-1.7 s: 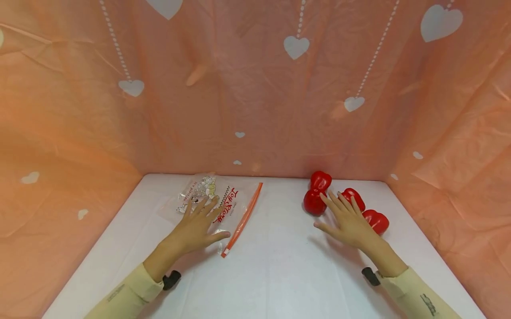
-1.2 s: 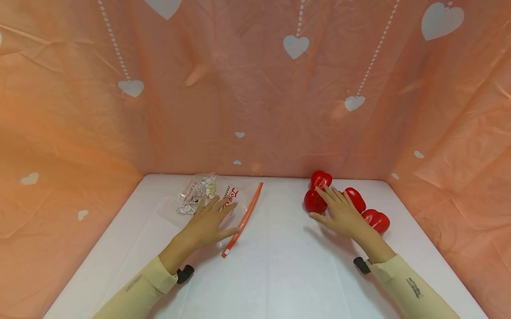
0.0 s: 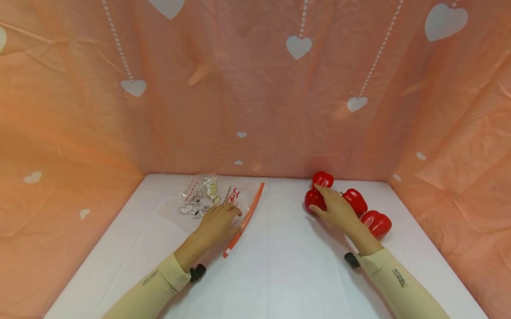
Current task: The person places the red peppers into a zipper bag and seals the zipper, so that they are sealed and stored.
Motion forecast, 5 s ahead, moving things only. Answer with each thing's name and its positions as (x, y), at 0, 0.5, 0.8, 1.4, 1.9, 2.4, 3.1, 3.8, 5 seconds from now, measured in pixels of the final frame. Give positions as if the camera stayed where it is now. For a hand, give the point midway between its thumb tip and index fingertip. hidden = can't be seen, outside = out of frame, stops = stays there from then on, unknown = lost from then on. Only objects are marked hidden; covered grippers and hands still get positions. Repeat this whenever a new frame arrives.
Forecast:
small red bell pepper: (315, 202) (316, 203) (316, 205) (302, 207) (285, 206) (272, 208) (257, 209) (250, 208) (244, 206)
left hand: (238, 223) (236, 224) (236, 222) (235, 216) (235, 215) (235, 215) (234, 210) (234, 206) (233, 204)
right hand: (310, 199) (314, 199) (315, 204) (302, 206) (289, 206) (275, 209) (260, 209) (253, 208) (245, 206)

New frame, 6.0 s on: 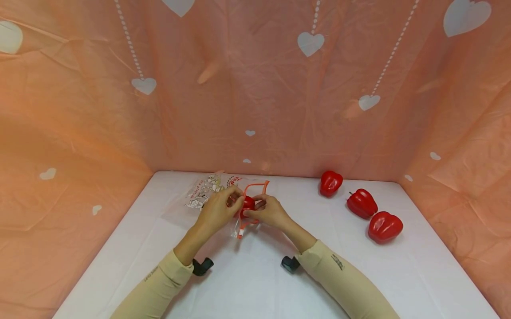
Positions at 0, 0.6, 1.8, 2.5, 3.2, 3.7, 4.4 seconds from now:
small red bell pepper: (245, 205) (234, 193) stops
right hand: (244, 208) (252, 206) (289, 213) (317, 217) (344, 215) (362, 218) (373, 223)

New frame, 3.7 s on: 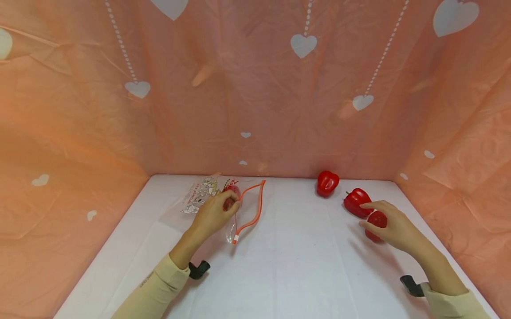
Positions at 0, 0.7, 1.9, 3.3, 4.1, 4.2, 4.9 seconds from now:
large red bell pepper: (379, 225) (381, 225) (377, 229) (334, 218) (303, 216) (301, 217) (280, 217)
right hand: (359, 218) (370, 222) (379, 228) (337, 219) (308, 216) (304, 216) (284, 216)

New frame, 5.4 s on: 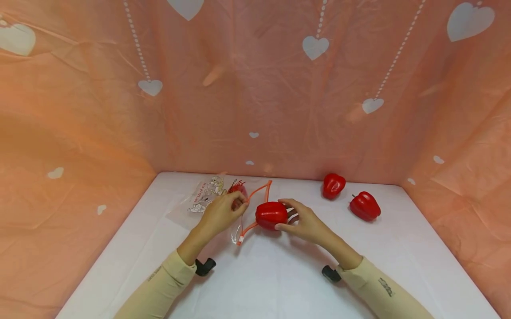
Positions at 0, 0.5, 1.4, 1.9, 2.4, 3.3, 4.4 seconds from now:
large red bell pepper: (271, 215) (261, 216) (255, 218) (252, 218) (247, 219) (242, 218) (236, 221)
right hand: (274, 215) (264, 214) (261, 218) (256, 216) (252, 217) (246, 216) (253, 217)

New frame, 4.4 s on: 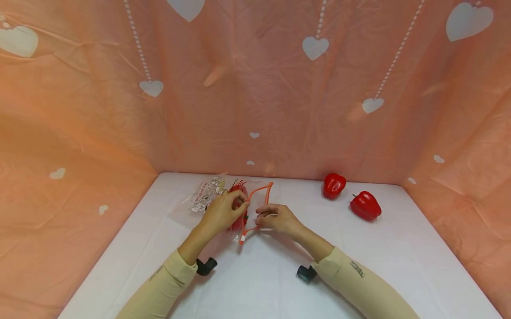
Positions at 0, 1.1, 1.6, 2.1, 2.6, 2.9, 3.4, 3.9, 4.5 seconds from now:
right hand: (254, 217) (278, 218) (298, 218) (318, 212) (339, 203) (348, 202) (362, 202) (368, 204) (369, 208)

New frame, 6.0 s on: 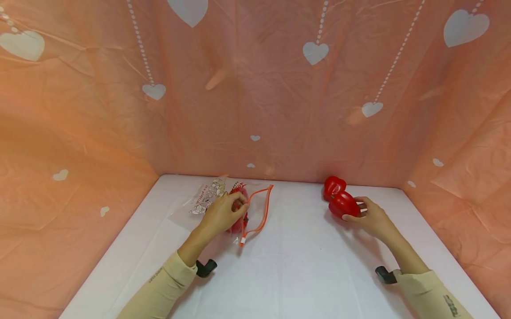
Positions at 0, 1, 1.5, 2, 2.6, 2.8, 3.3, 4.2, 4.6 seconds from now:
red bell pepper with green stem: (344, 206) (315, 208) (300, 211) (284, 215) (268, 219) (266, 220) (261, 220) (256, 220) (253, 219)
right hand: (345, 209) (317, 211) (302, 214) (286, 218) (270, 222) (267, 222) (266, 222) (262, 222) (259, 222)

